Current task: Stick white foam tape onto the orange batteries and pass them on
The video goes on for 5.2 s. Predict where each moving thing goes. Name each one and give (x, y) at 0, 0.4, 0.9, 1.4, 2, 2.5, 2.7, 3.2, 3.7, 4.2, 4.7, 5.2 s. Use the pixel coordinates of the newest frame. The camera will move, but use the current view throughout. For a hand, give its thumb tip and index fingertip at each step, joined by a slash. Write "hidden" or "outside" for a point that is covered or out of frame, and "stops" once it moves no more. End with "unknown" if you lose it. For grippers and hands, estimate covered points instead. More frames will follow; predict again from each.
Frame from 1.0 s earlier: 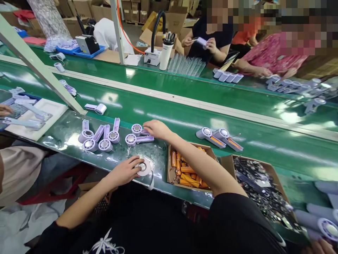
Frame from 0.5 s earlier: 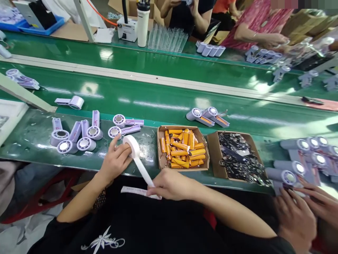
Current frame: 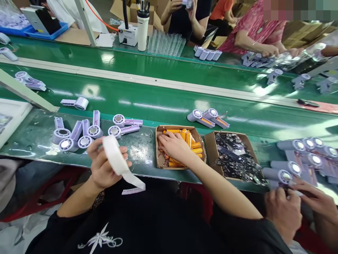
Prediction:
white foam tape roll: (142, 155) (151, 163) (154, 162) (170, 185) (132, 157) (132, 157) (132, 157) (132, 157) (132, 157) (131, 155) (131, 144) (142, 153)
orange battery: hidden (176, 143) (166, 158) (193, 147) (199, 150) (215, 152) (203, 132) (169, 115) (181, 114) (201, 113) stops
lilac fan housing: (121, 131) (121, 131) (121, 131) (121, 131) (125, 131) (156, 107) (159, 115) (163, 114) (166, 113) (194, 110) stops
right hand: (160, 146)/(158, 139) (177, 148)/(179, 151) (163, 165)/(160, 152) (196, 149)/(201, 139) (199, 150)/(207, 144) (209, 155)/(222, 149) (196, 133)/(210, 128) (166, 119)/(165, 115) (165, 118)/(166, 116) (164, 130)/(163, 127) (156, 181)/(157, 177) (182, 152)/(183, 147)

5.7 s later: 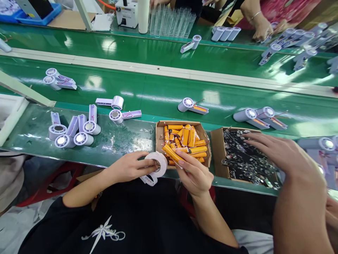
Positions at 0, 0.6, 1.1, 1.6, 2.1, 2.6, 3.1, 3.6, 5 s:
white foam tape roll: (156, 164) (157, 154) (138, 155) (137, 155) (137, 155) (137, 155) (137, 155) (130, 152) (151, 147)
orange battery: (173, 155) (179, 152) (224, 140) (210, 155) (185, 100) (167, 105) (182, 107) (223, 112) (223, 112)
lilac fan housing: (123, 116) (123, 116) (123, 116) (136, 117) (159, 104) (165, 108) (161, 102) (216, 105) (216, 105)
left hand: (149, 169)/(157, 168) (153, 159)/(157, 159) (139, 164)/(140, 156) (132, 117)/(136, 116) (159, 104)/(159, 105) (166, 99)/(165, 102) (163, 111)/(165, 109) (130, 162)/(129, 158) (144, 151)/(154, 151)
right hand: (175, 161)/(174, 163) (172, 156)/(173, 147) (221, 140)/(230, 133) (207, 153)/(218, 141) (177, 108)/(182, 97) (167, 109)/(165, 106) (163, 106)/(169, 107) (159, 138)/(158, 132) (202, 137)/(202, 128)

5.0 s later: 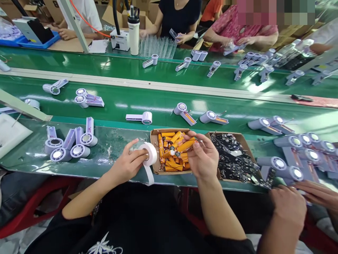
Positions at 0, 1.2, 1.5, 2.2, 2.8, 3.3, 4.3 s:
white foam tape roll: (147, 154) (152, 157) (151, 161) (155, 159) (159, 168) (162, 159) (149, 158)
orange battery: (185, 146) (190, 139) (195, 147) (177, 135) stops
orange battery: hidden hidden hidden hidden (173, 168) (173, 155) (162, 148)
left hand: (141, 159)/(150, 158) (145, 162)/(153, 163) (146, 164)/(152, 164) (144, 162)/(155, 163) (151, 168)/(158, 170) (156, 165)/(161, 165) (151, 167)/(151, 163)
right hand: (192, 142)/(191, 134) (190, 144)/(199, 148) (189, 143)/(197, 138) (181, 142)/(177, 141) (166, 164)/(163, 158) (168, 154)/(170, 148) (177, 163)/(172, 157)

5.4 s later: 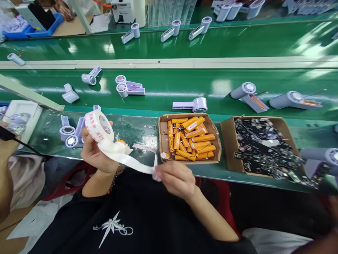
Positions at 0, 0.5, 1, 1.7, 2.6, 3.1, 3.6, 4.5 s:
white foam tape roll: hidden hidden (118, 142) (137, 170) (127, 157) (123, 152) stops
orange battery: hidden hidden (159, 161) (244, 143) (202, 142) (199, 141) (202, 143) (161, 104)
lilac fan housing: (192, 105) (192, 105) (192, 105) (192, 105) (227, 103) (172, 77) (151, 104) (150, 105)
right hand: (158, 176)/(152, 176) (148, 163)/(145, 153) (159, 168)/(161, 157) (219, 149)/(232, 140) (196, 145)/(198, 138) (195, 144)/(199, 136) (200, 144)/(208, 135) (157, 108)/(157, 96)

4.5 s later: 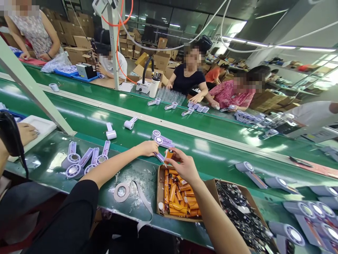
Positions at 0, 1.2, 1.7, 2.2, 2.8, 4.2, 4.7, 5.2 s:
white foam tape roll: (121, 192) (121, 192) (121, 192) (121, 192) (122, 191) (140, 205) (127, 185) (121, 190)
orange battery: (168, 157) (172, 154) hidden hidden hidden (210, 177) (210, 177) hidden
lilac fan housing: (159, 155) (166, 155) (167, 157) (199, 160) hidden (209, 172) stops
lilac fan housing: (162, 137) (162, 137) (162, 137) (162, 137) (172, 145) (135, 162) stops
lilac fan housing: (164, 143) (164, 143) (164, 143) (164, 143) (177, 152) (141, 170) stops
left hand: (155, 155)/(156, 155) (163, 148)/(164, 150) (166, 146)/(167, 147) (152, 164)/(152, 162) (125, 201)/(126, 192) (135, 210)/(141, 209) (125, 194)/(129, 192) (131, 204)/(134, 200)
right hand: (166, 159)/(166, 150) (169, 154)/(168, 151) (164, 159)/(163, 154) (204, 166)/(198, 162) (177, 152)/(176, 147) (152, 214)/(150, 229) outside (166, 199)/(161, 192)

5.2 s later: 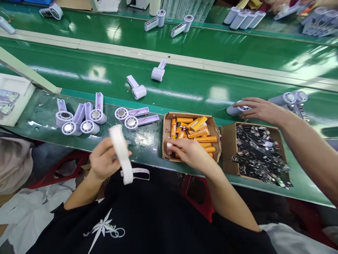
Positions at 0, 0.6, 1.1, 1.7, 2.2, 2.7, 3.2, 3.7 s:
white foam tape roll: (118, 143) (155, 155) (157, 152) (145, 147) (142, 145) stops
orange battery: hidden (175, 147) (174, 154) (248, 131) (219, 133) (211, 126) (195, 126) (176, 95)
lilac fan housing: (136, 87) (136, 87) (136, 87) (136, 87) (162, 84) (166, 95) (168, 97) (169, 100)
left hand: (131, 154)/(134, 150) (149, 159)/(157, 158) (151, 152)/(149, 156) (150, 158)/(149, 154) (163, 89)/(154, 90) (150, 99)/(163, 97) unknown
right hand: (171, 146)/(165, 141) (175, 162)/(176, 160) (170, 159)/(168, 145) (232, 133)/(244, 128) (201, 137)/(211, 129) (192, 137)/(198, 128) (188, 135)/(194, 126) (175, 101)/(171, 93)

